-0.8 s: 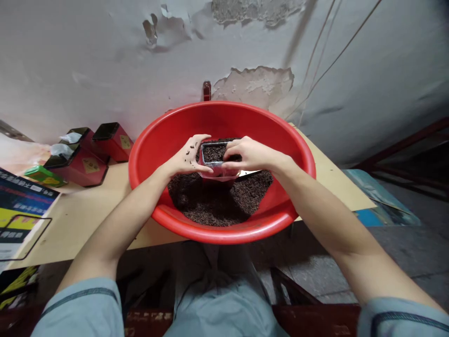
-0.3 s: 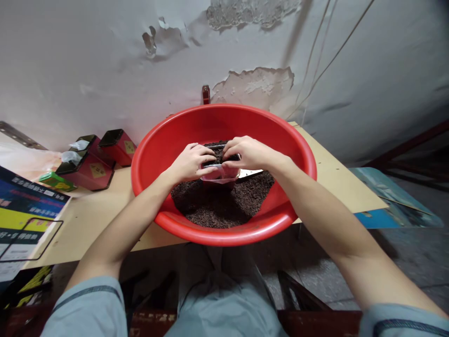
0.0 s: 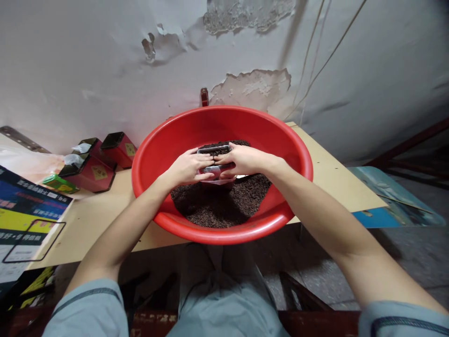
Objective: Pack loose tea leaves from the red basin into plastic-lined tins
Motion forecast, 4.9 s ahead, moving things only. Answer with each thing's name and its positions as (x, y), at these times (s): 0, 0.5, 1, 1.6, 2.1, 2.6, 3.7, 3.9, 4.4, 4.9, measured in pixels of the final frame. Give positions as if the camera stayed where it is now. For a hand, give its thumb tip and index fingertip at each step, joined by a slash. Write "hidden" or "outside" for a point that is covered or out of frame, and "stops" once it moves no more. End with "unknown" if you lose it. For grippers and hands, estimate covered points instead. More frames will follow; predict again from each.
left hand: (211, 174)/(216, 164) (187, 147)/(191, 138) (190, 175)/(191, 172) (190, 172)/(193, 173) (191, 170)/(196, 170) (190, 171)/(195, 171) (190, 171)/(197, 171) (190, 173)/(197, 172) (193, 168)/(197, 171) (193, 170)/(197, 171)
right hand: (221, 174)/(212, 168) (216, 165)/(217, 167) (214, 203)/(208, 208) (214, 165)/(206, 167) (213, 176)/(206, 181) (212, 208)/(213, 216) (215, 217)/(200, 219) (212, 218)/(210, 225) (208, 156)/(200, 157) (241, 153)/(238, 151)

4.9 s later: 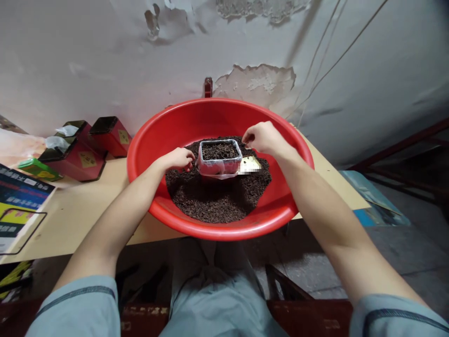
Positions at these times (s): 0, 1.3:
translucent plastic liner bag: (220, 166) (222, 141)
left hand: (193, 162)/(197, 163) (198, 157)/(196, 139)
right hand: (244, 148)/(242, 146) (236, 162)/(222, 138)

